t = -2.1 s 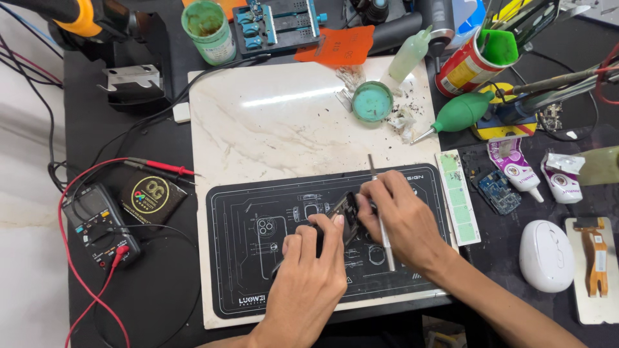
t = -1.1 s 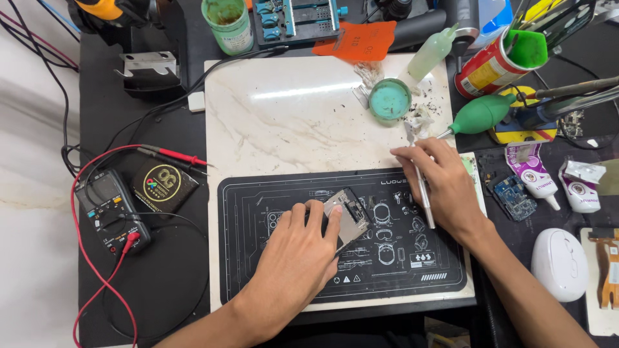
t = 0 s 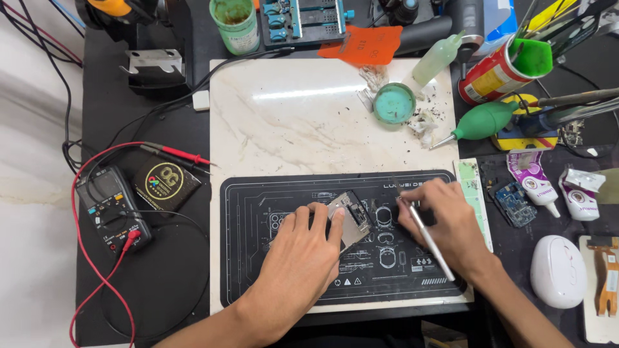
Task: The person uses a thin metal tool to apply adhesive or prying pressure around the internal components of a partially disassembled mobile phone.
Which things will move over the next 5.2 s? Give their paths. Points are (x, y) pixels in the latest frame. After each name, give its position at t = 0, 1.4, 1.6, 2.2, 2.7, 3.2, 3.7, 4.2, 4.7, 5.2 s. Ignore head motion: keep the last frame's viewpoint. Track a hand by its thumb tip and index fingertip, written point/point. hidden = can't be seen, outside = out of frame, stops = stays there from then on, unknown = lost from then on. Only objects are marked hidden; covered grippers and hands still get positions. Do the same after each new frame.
thin metal blade tool: (426, 235) (400, 248) (396, 245) (393, 246) (391, 246) (389, 242) (401, 251) (400, 251) (396, 249) (397, 246)
left hand: (329, 258)/(335, 207) (341, 261)/(333, 209) stops
right hand: (400, 209)/(409, 199) (373, 226)/(380, 215) (370, 223)/(379, 216) (367, 228)/(377, 219) (368, 225)/(377, 218) (366, 224)/(374, 215) (373, 230)/(379, 221) (373, 232)/(379, 222) (370, 230)/(377, 219) (368, 227)/(374, 217)

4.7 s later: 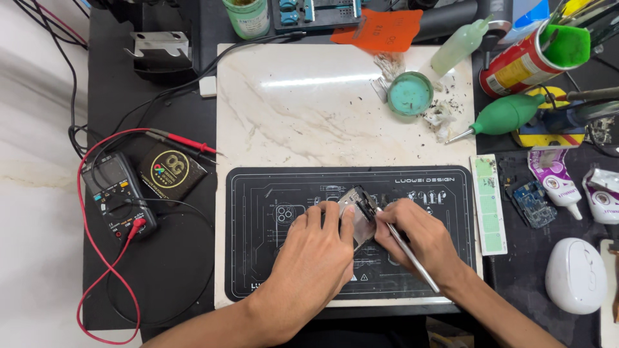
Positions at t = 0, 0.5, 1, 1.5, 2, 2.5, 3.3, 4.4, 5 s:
partially disassembled phone: (337, 235) (335, 233) (324, 230) (314, 217) (324, 226) (318, 219) (323, 229) stops
thin metal blade tool: (403, 247) (405, 244) (405, 241) (405, 235) (401, 239) (400, 232) (406, 238) stops
left hand: (343, 258)/(341, 205) (342, 259)/(340, 204) (331, 258)/(339, 206) (317, 253)/(340, 198) (328, 259)/(341, 201) (321, 256)/(343, 197) (331, 262)/(339, 203) (327, 261)/(339, 203) (326, 264)/(340, 205)

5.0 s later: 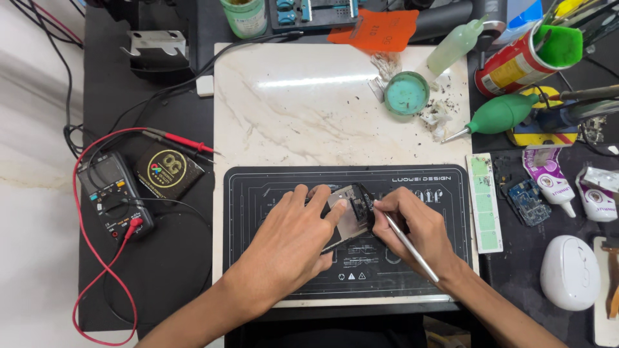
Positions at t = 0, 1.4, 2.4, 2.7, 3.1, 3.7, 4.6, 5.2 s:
partially disassembled phone: (320, 226) (317, 224) (302, 194) (302, 195) (300, 192) (333, 197) (366, 211) (363, 217)
thin metal blade tool: (400, 236) (394, 239) (414, 208) (411, 217) (407, 210) (424, 208) (459, 203) (468, 196)
left hand: (325, 260)/(339, 201) (329, 255)/(338, 202) (295, 228)/(333, 186) (298, 230)/(332, 186) (293, 225)/(333, 186) (320, 220)/(367, 194) (358, 254)/(396, 206) (352, 256)/(393, 212)
right hand: (376, 216)/(381, 202) (368, 219)/(375, 202) (384, 202)/(382, 193) (382, 206)/(383, 199) (381, 204)/(378, 196) (391, 194)/(388, 185) (428, 179)/(424, 184) (442, 166)/(442, 188)

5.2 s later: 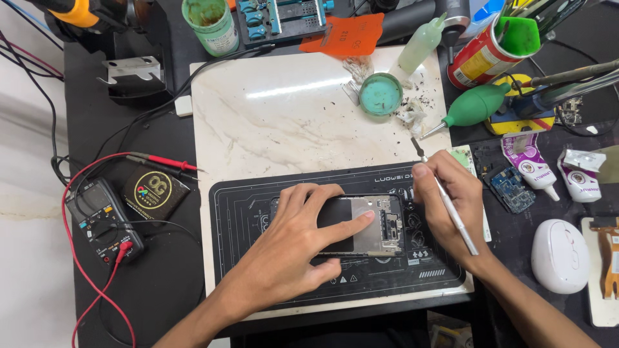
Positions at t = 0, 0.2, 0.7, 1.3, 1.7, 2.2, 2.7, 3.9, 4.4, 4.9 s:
partially disassembled phone: (341, 225) (340, 224) (305, 215) (305, 219) (304, 218) (305, 217) (301, 208) (302, 205) (299, 194) (299, 193)
thin metal blade tool: (445, 196) (448, 197) (412, 231) (404, 231) (402, 231) (402, 233) (398, 228) (402, 231) (403, 216) (404, 227)
left hand: (335, 266)/(370, 219) (333, 264)/(369, 217) (313, 248)/(338, 203) (313, 253)/(337, 205) (312, 254)/(337, 206) (309, 251)/(336, 205) (298, 243)/(331, 202) (301, 230)/(336, 199) (292, 222)/(331, 196) (291, 219)/(331, 196)
right hand: (416, 168)/(420, 189) (415, 169)/(425, 187) (381, 216)/(387, 208) (374, 219)/(379, 209) (373, 217)/(379, 209) (373, 219)/(379, 211) (370, 217)/(371, 204) (375, 221)/(375, 205) (374, 211)/(370, 198) (374, 216)/(377, 205)

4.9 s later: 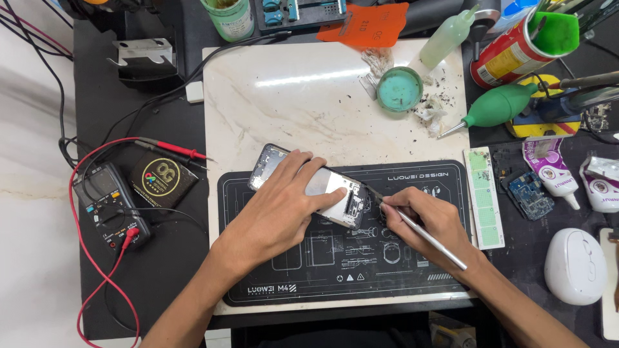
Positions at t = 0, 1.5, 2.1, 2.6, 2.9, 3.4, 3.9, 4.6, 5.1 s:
partially disassembled phone: (309, 187) (310, 185) (320, 197) (322, 203) (322, 203) (321, 204) (324, 206) (330, 219) (328, 218)
thin metal blade tool: (415, 226) (410, 225) (424, 265) (404, 261) (394, 249) (381, 234) (391, 246) (397, 252) (391, 248)
left hand: (300, 212)/(342, 191) (298, 203)/(341, 188) (330, 223)/(351, 210) (327, 230)/(349, 220) (326, 231)/(346, 218) (325, 230)/(339, 216) (318, 221)/(331, 208) (323, 233)/(339, 219) (325, 232)/(341, 221)
right hand: (385, 213)/(388, 202) (378, 211)/(383, 203) (395, 247)/(396, 233) (379, 243)/(379, 230) (369, 235)/(369, 219) (357, 220)/(357, 209) (368, 232)/(367, 216) (369, 237)/(373, 227) (367, 233)/(368, 221)

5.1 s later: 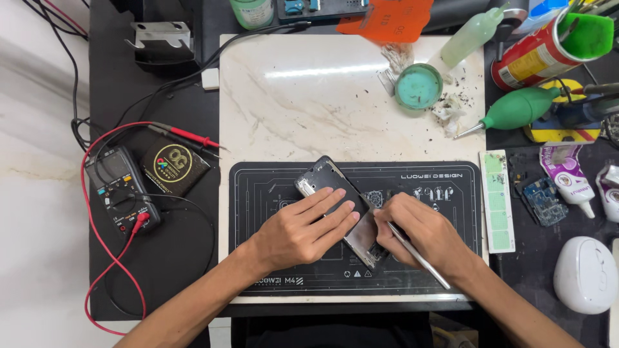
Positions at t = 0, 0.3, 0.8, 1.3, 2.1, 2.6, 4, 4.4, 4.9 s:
thin metal blade tool: (406, 245) (406, 244) (403, 242) (406, 244) (407, 244) (405, 242) (386, 225) (391, 230) (384, 222)
left hand: (340, 225)/(357, 215) (341, 226)/(357, 215) (339, 227)/(356, 215) (339, 227)/(354, 216) (339, 225)/(354, 214) (339, 227)/(354, 216) (328, 213)/(339, 203) stops
right hand: (382, 229)/(385, 216) (381, 226)/(386, 217) (378, 226)/(385, 217) (379, 227)/(384, 217) (376, 226)/(382, 215) (376, 222)/(381, 213) (365, 215)/(368, 202) (363, 217)/(370, 206) (360, 212)/(367, 202)

